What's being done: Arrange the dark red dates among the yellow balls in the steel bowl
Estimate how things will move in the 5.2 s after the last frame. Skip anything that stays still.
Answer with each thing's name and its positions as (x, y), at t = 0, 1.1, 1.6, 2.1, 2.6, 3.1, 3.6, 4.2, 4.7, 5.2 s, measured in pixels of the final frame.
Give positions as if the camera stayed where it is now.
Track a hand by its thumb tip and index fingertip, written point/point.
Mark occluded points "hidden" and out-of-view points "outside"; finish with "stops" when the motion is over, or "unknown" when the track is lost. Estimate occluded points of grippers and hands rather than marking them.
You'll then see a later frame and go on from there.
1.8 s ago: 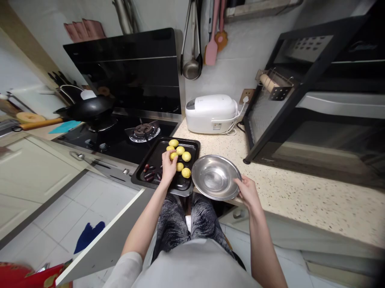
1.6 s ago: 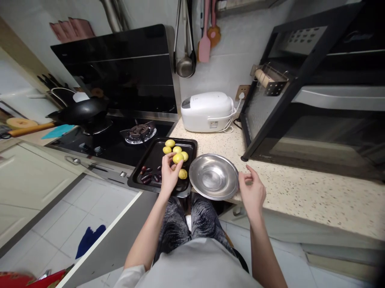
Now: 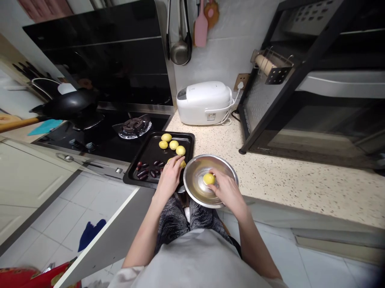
yellow ball: (182, 164) (197, 180) stops
yellow ball: (172, 163) (172, 163) (172, 163) (173, 163) (172, 165) (199, 169) (201, 171) (205, 168) stops
yellow ball: (180, 150) (180, 150) (180, 150) (180, 150) (180, 150) (180, 150) (180, 150) (178, 154) (175, 156) (196, 173)
left hand: (182, 167)/(188, 158) (199, 184)/(200, 177) (198, 180)/(201, 173) (173, 168)/(176, 159) (173, 169)/(174, 162) (199, 174)/(201, 166) (200, 172)/(205, 170) (179, 156)/(189, 145) (173, 159)/(178, 151) (199, 179)/(198, 168)

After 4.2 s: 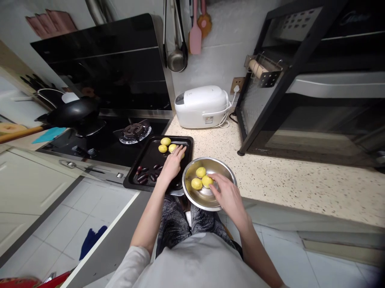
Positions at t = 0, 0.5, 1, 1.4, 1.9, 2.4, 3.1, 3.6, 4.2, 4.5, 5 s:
yellow ball: (197, 184) (197, 184) (197, 184) (205, 193) (207, 195) stops
yellow ball: (177, 158) (175, 160) (194, 176) (195, 180) (196, 184) (197, 188) stops
yellow ball: (173, 148) (173, 148) (173, 148) (173, 148) (173, 148) (174, 147) (184, 150) (213, 170) (216, 175) stops
left hand: (178, 159)/(188, 149) (173, 163)/(177, 155) (198, 182)/(197, 171) (208, 201)/(212, 187) (207, 199)/(211, 190) (176, 155)/(181, 146) (187, 155)/(191, 149) (214, 176)/(220, 169) (211, 175)/(221, 172) (202, 173)/(214, 168) (167, 153)/(170, 144)

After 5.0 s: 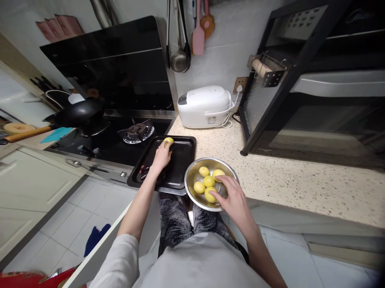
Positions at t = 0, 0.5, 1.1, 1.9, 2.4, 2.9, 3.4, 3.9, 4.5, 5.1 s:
yellow ball: (163, 149) (161, 150) (215, 177) (222, 189) stops
yellow ball: (168, 141) (168, 141) (168, 141) (168, 141) (170, 142) (170, 144) (199, 174) stops
left hand: (170, 152)/(173, 143) (160, 154)/(163, 148) (219, 185)/(220, 173) (211, 184)/(213, 172) (168, 147)/(172, 139) (171, 148)/(172, 141) (199, 181)/(201, 171) (198, 177)/(199, 172) (198, 179)/(199, 171) (172, 167)/(173, 159)
right hand: (212, 188)/(214, 179) (212, 188)/(215, 179) (212, 189)/(217, 176) (216, 191)/(217, 176) (220, 191)/(221, 179) (221, 190)/(220, 180) (220, 189)/(220, 179) (219, 187)/(218, 178) (211, 174)/(205, 172) (218, 179)/(215, 174)

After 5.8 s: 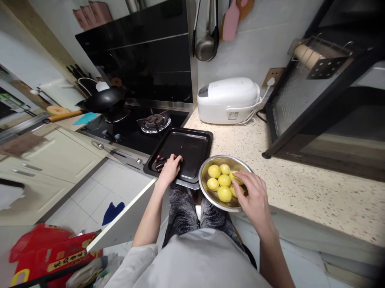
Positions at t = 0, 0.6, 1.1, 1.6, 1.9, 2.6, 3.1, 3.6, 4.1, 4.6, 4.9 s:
dark red date: hidden (189, 163) (214, 181) (233, 172) stops
dark red date: hidden hidden hidden (207, 177) (208, 176) (222, 180) (235, 182) (235, 182) hidden hidden hidden
dark red date: hidden hidden hidden hidden hidden (207, 181) (208, 181) (212, 183) (218, 190) (233, 185) (232, 186)
left hand: (179, 165)/(183, 162) (190, 160)/(193, 159) (217, 182)/(224, 182) (212, 178)/(217, 175) (212, 178)/(217, 174) (215, 183)/(222, 177) (214, 184)/(217, 177) (217, 188)/(217, 184) (220, 194)/(220, 182) (207, 191)/(211, 183) (209, 187)/(210, 185)
right hand: (235, 182)/(233, 177) (228, 182)/(223, 176) (219, 186)/(215, 180) (234, 173)/(233, 174) (232, 174)/(231, 175) (224, 184)/(220, 180) (238, 184)/(237, 182) (237, 186)/(232, 183) (222, 192)/(217, 188) (235, 187)/(234, 187) (233, 187)/(232, 187)

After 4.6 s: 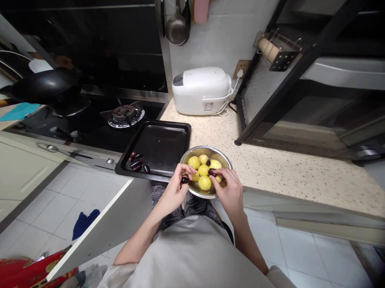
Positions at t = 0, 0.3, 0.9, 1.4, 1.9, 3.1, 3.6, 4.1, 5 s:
dark red date: (185, 180) (189, 178) (196, 180) (204, 173) (200, 174) (199, 174) (200, 173) (199, 173) hidden
left hand: (188, 183)/(191, 174) (190, 179)/(190, 177) (196, 181)/(194, 170) (193, 178)/(195, 168) (190, 176)/(194, 170) (150, 160)/(141, 153) (148, 160)/(147, 158) (151, 155)/(149, 156) (196, 181)/(191, 176)
right hand: (213, 175)/(212, 175) (212, 175)/(211, 175) (197, 185)/(192, 176) (202, 176)/(203, 173) (199, 175)/(200, 173) (198, 175)/(199, 173) (198, 175)/(199, 173) (200, 174)/(200, 173) (195, 180)/(186, 176)

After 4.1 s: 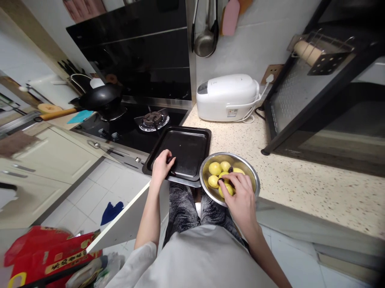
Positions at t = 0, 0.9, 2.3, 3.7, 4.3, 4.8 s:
dark red date: hidden (202, 181) (203, 184) (207, 178) (217, 185) (239, 173)
left hand: (174, 157)/(172, 159) (218, 188)/(212, 182) (210, 186)/(211, 167) (211, 178)/(207, 165) (221, 187)/(216, 169) (171, 166)/(172, 162)
right hand: (222, 181)/(221, 180) (217, 186)/(208, 181) (211, 185)/(202, 181) (230, 170)/(229, 172) (227, 185)/(218, 182) (246, 176)/(238, 172)

